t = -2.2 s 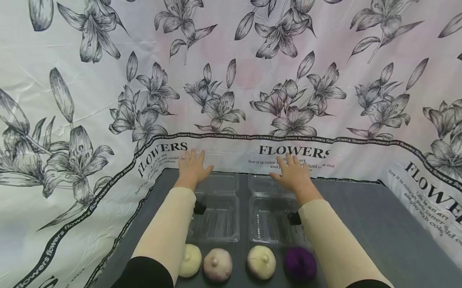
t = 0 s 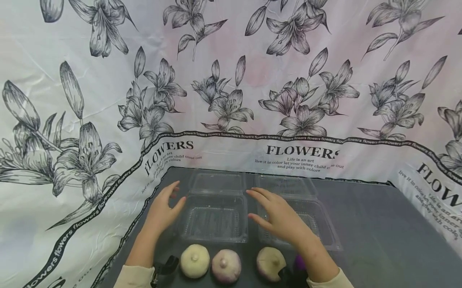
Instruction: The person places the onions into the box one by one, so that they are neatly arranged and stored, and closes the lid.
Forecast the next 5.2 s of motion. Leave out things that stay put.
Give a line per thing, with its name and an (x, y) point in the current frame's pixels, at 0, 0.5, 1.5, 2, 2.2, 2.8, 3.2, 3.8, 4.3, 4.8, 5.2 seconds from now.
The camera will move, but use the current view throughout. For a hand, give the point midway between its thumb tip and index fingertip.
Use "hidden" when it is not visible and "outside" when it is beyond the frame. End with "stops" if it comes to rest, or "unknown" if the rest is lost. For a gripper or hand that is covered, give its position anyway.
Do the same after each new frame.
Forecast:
pale pink-purple onion: (226, 266) (226, 266) (226, 266) (225, 265) (224, 264) (221, 265) (225, 250) (233, 207) (230, 205) (229, 207) (229, 212)
left hand: (188, 189) (187, 201) (190, 202) stops
right hand: (251, 202) (241, 211) (235, 242) (227, 259) (227, 263) (224, 263) (228, 249) (237, 207) (234, 204) (234, 207) (234, 213)

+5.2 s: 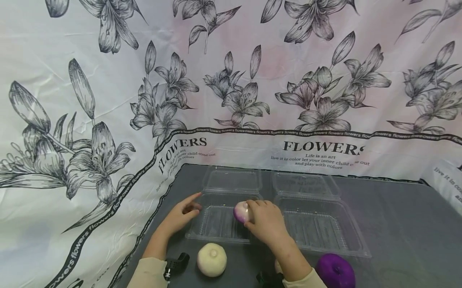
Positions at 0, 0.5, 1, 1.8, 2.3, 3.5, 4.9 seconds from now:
cream-white onion: (212, 260) (212, 260) (212, 260) (212, 260) (212, 260) (207, 262) (203, 267)
right hand: (250, 214) (254, 213) (254, 214) (251, 213) (236, 224) (210, 259) (204, 268)

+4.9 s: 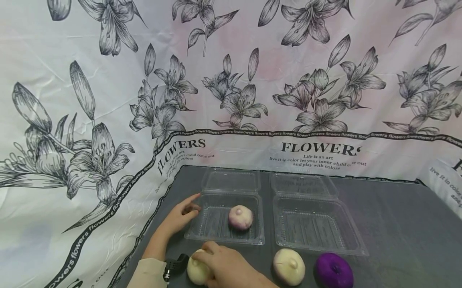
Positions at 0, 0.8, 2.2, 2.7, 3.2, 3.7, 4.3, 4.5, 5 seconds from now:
cream-white onion: (202, 267) (208, 244) (211, 212) (212, 211) (212, 212) (213, 212) (207, 224) stops
clear plastic clamshell box: (227, 219) (227, 219) (227, 219) (227, 219) (227, 219) (227, 219) (222, 222) (218, 226) (219, 227)
left hand: (203, 202) (203, 202) (203, 202) (204, 202) (203, 202) (204, 202) (195, 204) (192, 213) (195, 198)
right hand: (203, 268) (212, 242) (216, 211) (217, 211) (218, 212) (219, 210) (235, 193) (247, 192) (251, 194)

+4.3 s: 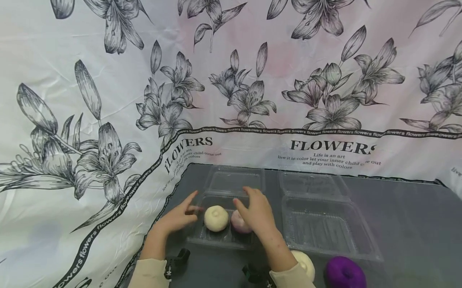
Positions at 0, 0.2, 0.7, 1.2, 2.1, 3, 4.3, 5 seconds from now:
pale pink-purple onion: (241, 221) (241, 221) (241, 221) (241, 221) (241, 221) (241, 221) (236, 229) (234, 231)
cream-white onion: (216, 218) (216, 218) (216, 218) (216, 218) (216, 218) (216, 218) (212, 225) (211, 227)
left hand: (202, 203) (200, 212) (202, 196) (204, 196) (204, 195) (204, 196) (195, 186) (198, 190)
right hand: (242, 193) (255, 192) (259, 193) (260, 193) (262, 191) (262, 191) (270, 189) (265, 189)

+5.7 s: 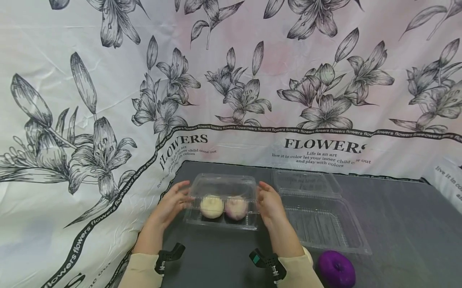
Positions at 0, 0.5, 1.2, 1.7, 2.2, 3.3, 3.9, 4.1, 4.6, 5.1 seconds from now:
pale pink-purple onion: (236, 208) (236, 204) (231, 197) (230, 189) (230, 190) (230, 198) (231, 208) stops
cream-white onion: (212, 207) (213, 202) (209, 197) (207, 189) (208, 190) (207, 199) (206, 207) stops
clear plastic clamshell box: (223, 204) (224, 200) (221, 192) (219, 185) (219, 186) (219, 193) (218, 202) stops
left hand: (193, 188) (196, 192) (193, 199) (194, 200) (194, 200) (190, 213) (185, 214) (185, 203) (228, 188) (265, 185)
right hand: (263, 190) (263, 191) (257, 193) (250, 201) (250, 201) (239, 220) (259, 242) (274, 236) (313, 219) (347, 216)

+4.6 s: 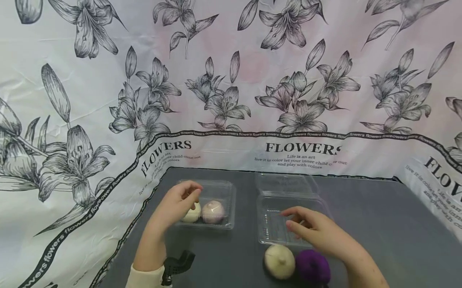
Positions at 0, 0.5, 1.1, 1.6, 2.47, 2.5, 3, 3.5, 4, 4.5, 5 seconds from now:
cream-white onion with purple base: (279, 262) (279, 262) (279, 262) (279, 262) (275, 265) (274, 266) (273, 270) (277, 259) (288, 235) (290, 219) (284, 224)
left hand: (206, 191) (242, 187) (260, 205) (265, 213) (268, 218) (268, 218) (268, 218) (265, 214) (266, 216) stops
right hand: (286, 217) (317, 213) (298, 232) (288, 250) (283, 265) (282, 265) (278, 271) (279, 258) (291, 234) (292, 216) (286, 222)

